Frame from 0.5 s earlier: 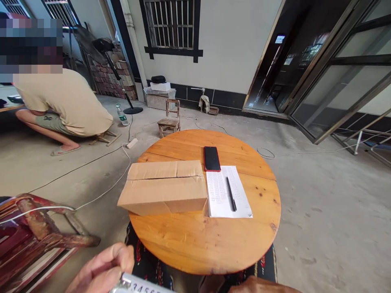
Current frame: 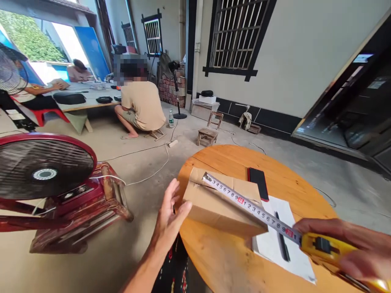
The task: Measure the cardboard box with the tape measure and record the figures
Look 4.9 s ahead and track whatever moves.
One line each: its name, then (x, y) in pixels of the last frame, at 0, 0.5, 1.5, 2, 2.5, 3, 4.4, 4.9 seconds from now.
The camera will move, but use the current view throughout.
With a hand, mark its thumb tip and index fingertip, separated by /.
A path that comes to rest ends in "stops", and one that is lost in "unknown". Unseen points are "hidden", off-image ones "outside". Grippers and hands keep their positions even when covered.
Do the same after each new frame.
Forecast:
brown cardboard box: (223, 205) (225, 206) (225, 200) (223, 199) (226, 199) (218, 197) (214, 196) (214, 196)
yellow tape measure: (330, 254) (299, 214) outside (284, 266) (280, 244) (277, 225) hidden outside
left hand: (188, 200)/(175, 180) (194, 198)/(190, 181) (204, 205)/(198, 187) (206, 204)/(200, 187) (202, 205)/(187, 182) (190, 202)/(180, 182) (178, 204)/(174, 184) (174, 214)/(172, 203)
right hand: (325, 251)/(298, 226) (291, 213)/(266, 204) (297, 277)/(267, 269) unknown

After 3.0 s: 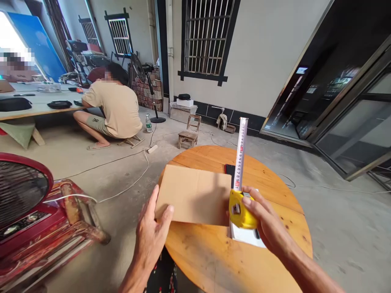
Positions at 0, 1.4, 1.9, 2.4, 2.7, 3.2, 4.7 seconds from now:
yellow tape measure: (243, 209) hidden outside (204, 226) (194, 188) (198, 176) (198, 176)
black pen: (254, 219) (254, 219) (254, 219) (254, 219) (254, 219) (254, 219) (379, 291)
left hand: (169, 205)/(157, 188) (156, 209)/(151, 190) (151, 219)/(150, 209) (193, 258)/(199, 240) (172, 231)/(175, 211) (185, 210)/(183, 192) (329, 276)/(311, 250)

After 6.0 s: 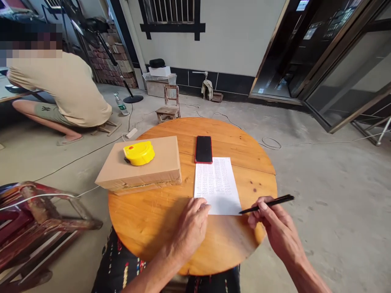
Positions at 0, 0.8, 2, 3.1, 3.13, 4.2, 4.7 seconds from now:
black pen: (267, 204) (230, 193) (224, 194) (225, 194) (225, 194) (230, 194) (228, 193)
right hand: (261, 203)/(258, 208) (218, 192)/(215, 198) (213, 193)/(211, 198) (214, 192)/(212, 198) stops

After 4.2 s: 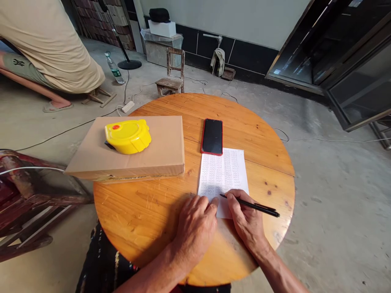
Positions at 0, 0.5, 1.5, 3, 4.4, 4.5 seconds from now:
left hand: (209, 210)/(216, 208) (210, 210)/(213, 217) (211, 209)/(217, 205) (211, 209)/(218, 202) stops

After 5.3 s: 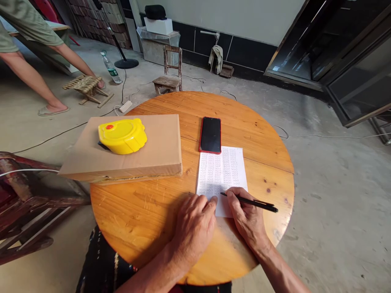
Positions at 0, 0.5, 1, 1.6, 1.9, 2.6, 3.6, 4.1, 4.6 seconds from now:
black pen: (250, 202) (250, 201) (258, 202) outside (267, 230) (224, 181) (224, 181) (224, 176) (226, 163)
left hand: (210, 207)/(217, 200) (210, 208)/(217, 201) (210, 207)/(217, 201) (209, 209)/(215, 208) (209, 217)/(215, 214) (205, 224)/(215, 222) (201, 230)/(214, 221) (199, 232)/(208, 229) (197, 233)/(207, 231)
right hand: (230, 192)/(227, 199) (231, 193)/(229, 201) (238, 188)/(234, 187) (302, 264)/(293, 249) (262, 214)/(253, 196) (262, 201)/(249, 193) (262, 239)/(250, 229) (229, 191)/(230, 184) (238, 171)/(236, 168)

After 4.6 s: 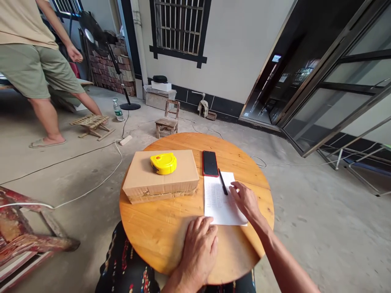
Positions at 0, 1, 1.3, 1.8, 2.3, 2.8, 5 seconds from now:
brown cardboard box: (162, 175) (162, 175) (162, 175) (162, 175) (162, 175) (167, 172) (169, 189)
yellow tape measure: (164, 163) (164, 163) (164, 163) (164, 163) (161, 161) (203, 157) hidden
left hand: (210, 237)/(218, 233) (211, 240)/(220, 232) (210, 241)/(217, 233) (205, 244)/(212, 230) (112, 205)/(112, 189) (136, 174)/(140, 165) unknown
right hand: (232, 186)/(230, 185) (251, 233)/(244, 225) (250, 233)/(243, 225) (244, 215)/(239, 208) (157, 173)/(162, 149) (204, 150)/(201, 150) unknown

